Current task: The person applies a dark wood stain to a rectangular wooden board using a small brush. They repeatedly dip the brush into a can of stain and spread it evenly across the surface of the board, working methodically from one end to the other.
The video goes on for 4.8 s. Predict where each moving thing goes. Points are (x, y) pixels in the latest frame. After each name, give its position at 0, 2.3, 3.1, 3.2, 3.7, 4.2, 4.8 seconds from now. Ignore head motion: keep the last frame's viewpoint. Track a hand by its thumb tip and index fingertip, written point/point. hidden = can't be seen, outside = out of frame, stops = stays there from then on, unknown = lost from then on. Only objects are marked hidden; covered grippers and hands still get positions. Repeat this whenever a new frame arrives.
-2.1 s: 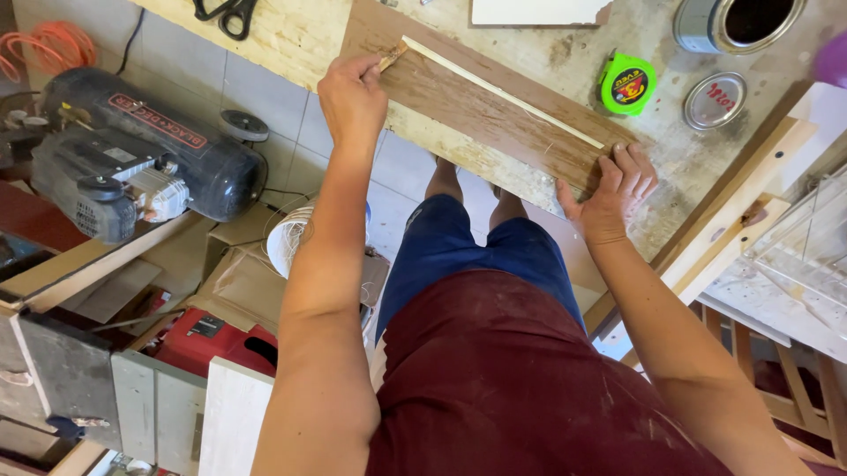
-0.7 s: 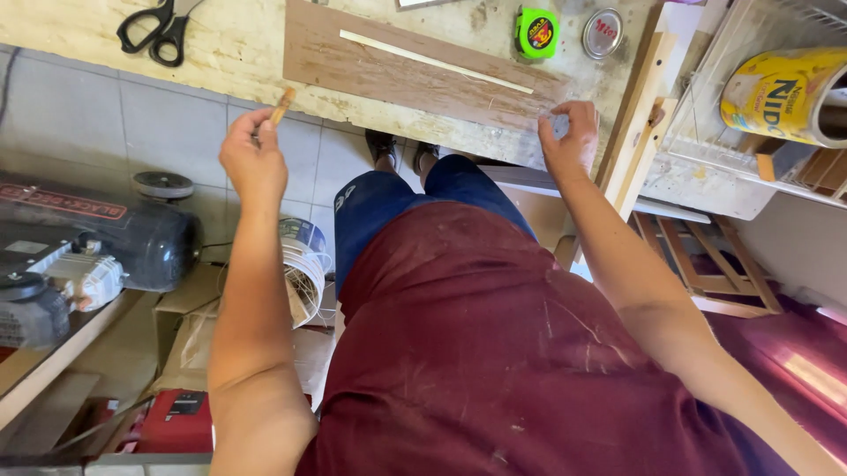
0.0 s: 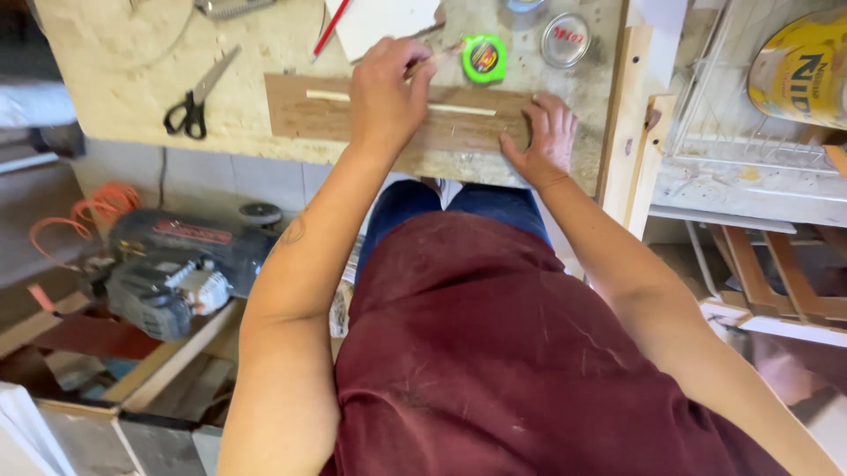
small wooden applicator stick: (437, 57) hidden (427, 122) (430, 122) (451, 125) (478, 123) (464, 120)
right hand: (503, 135)/(525, 110) (500, 135)/(523, 111) (484, 151)/(516, 110) stops

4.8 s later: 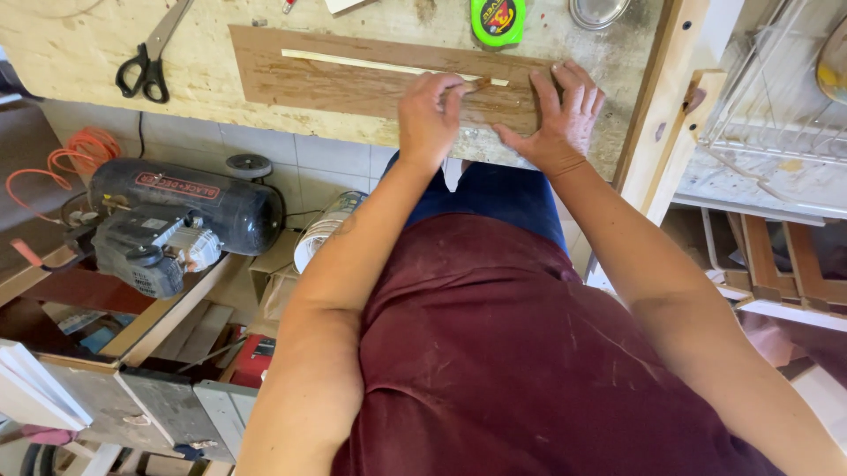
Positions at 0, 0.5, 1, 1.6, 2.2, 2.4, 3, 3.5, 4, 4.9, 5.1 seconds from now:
small wooden applicator stick: (470, 85) (472, 84) (399, 78) (260, 126) (216, 206) (188, 225) (167, 250) (146, 237) (20, 139) outside outside
open metal can of stain: outside outside outside outside (345, 28) (160, 93) (58, 71) stops
grey rectangular wooden panel: hidden hidden hidden hidden hidden (194, 100) (194, 100) (192, 90) (197, 84) (179, 112) (206, 126)
left hand: (455, 86)/(462, 86) (457, 87)/(464, 83) (381, 80)/(386, 79) (242, 138)/(245, 131) (211, 223)/(215, 213) (190, 242)/(197, 237) (166, 262)/(173, 257) (144, 251)/(146, 244) (29, 156)/(43, 157) outside outside
right hand: (491, 120)/(534, 73) (491, 120)/(534, 75) (492, 121)/(532, 75) outside (335, 58)/outside (180, 125)/(151, 67) (84, 91)/(37, 41) (204, 151)/(201, 108) (201, 123)/(200, 98) (179, 140)/(194, 131) (172, 144)/(180, 133)

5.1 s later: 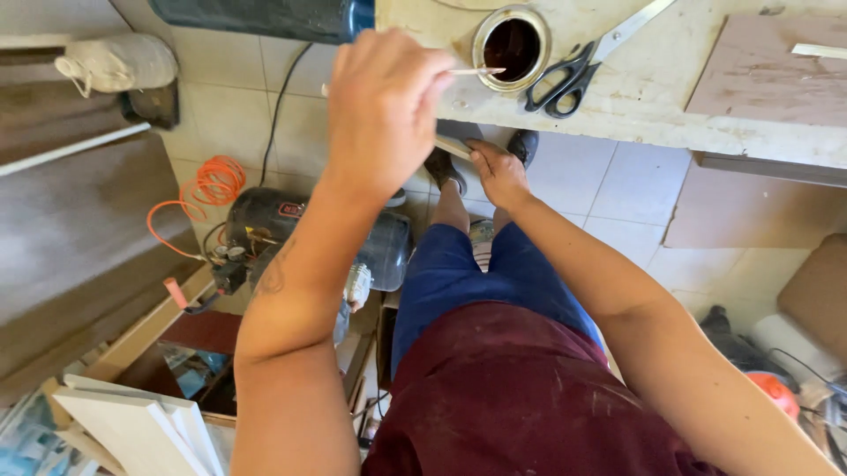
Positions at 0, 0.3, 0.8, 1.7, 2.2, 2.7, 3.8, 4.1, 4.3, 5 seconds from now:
small wooden applicator stick: (470, 71) (487, 59) (524, 34) (203, 141) (333, 143) (332, 121) (327, 110) (358, 122) (386, 133) (354, 124)
grey rectangular wooden panel: (447, 138) (357, 103) (422, 132) (396, 121) (418, 115) (435, 115) (432, 121) stops
left hand: (439, 66)/(439, 74) (473, 42)/(489, 57) (504, 26)/(500, 42) (208, 241)/(190, 259) (322, 161)/(324, 150) (329, 131)/(328, 126) (322, 124)/(323, 116) (346, 135)/(353, 130) (372, 143)/(379, 141) (351, 137)/(351, 132)

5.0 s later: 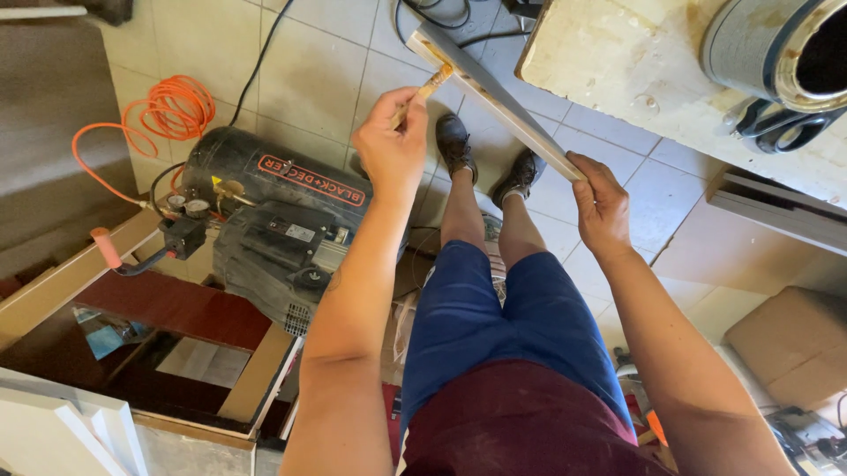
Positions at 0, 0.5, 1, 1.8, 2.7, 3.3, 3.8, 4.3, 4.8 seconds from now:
small wooden applicator stick: (430, 86) (422, 83) (402, 55) (484, 126) (442, 99) (441, 97) (432, 99) (453, 111) (429, 72)
left hand: (421, 104)/(422, 97) (401, 96)/(405, 82) (388, 76)/(394, 69) (461, 131)/(465, 126) (435, 116)/(442, 109) (429, 115)/(435, 110) (413, 110)/(418, 107) (434, 120)/(437, 116) (411, 96)/(415, 98)

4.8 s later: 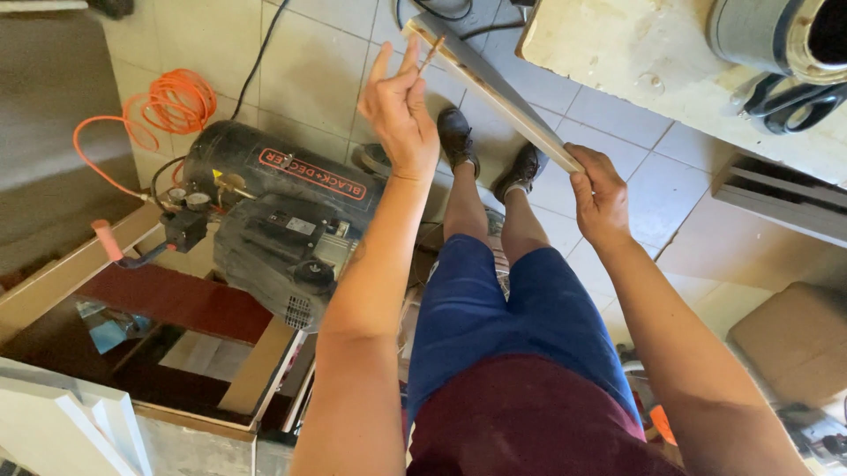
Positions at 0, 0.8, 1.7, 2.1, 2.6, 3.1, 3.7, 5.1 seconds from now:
small wooden applicator stick: (430, 56) (482, 111) (468, 115) (490, 123) (456, 96) (455, 90) (389, 47) outside
grey rectangular wooden panel: (495, 91) (495, 88) (492, 83) (493, 85) (491, 84) (495, 83) (492, 82) (528, 132)
left hand: (412, 80)/(416, 83) (454, 114)/(457, 123) (452, 135)/(455, 135) (473, 139)/(480, 144) (448, 122)/(452, 131) (433, 102)/(438, 112) (388, 76)/(389, 82) outside/(818, 22)
right hand: (575, 175)/(567, 149) (576, 174)/(567, 149) (575, 173)/(570, 147) (575, 171)/(569, 146) (574, 172)/(568, 146) (578, 170)/(571, 143) (579, 170)/(570, 144) (548, 181)/(556, 150)

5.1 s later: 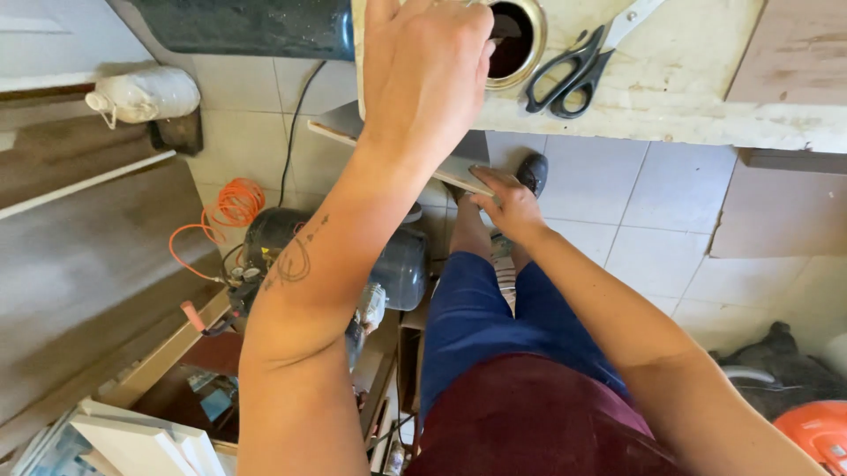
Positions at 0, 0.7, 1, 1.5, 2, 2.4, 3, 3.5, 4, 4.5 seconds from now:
small wooden applicator stick: (494, 44) (413, 33) (408, 151) (406, 192) (412, 179) (431, 180) (434, 180) (464, 196) (487, 205) (463, 193)
grey rectangular wooden panel: (443, 161) (404, 153) (406, 154) (410, 149) (411, 144) stops
left hand: (466, 31)/(464, 59) (384, 58)/(356, 80) (101, 413)/(142, 381) (395, 208)/(388, 199) (408, 194)/(402, 184) (421, 192)/(419, 186) (428, 197)/(430, 193) (451, 204)/(460, 201) (472, 213)/(474, 209) (457, 204)/(460, 199)

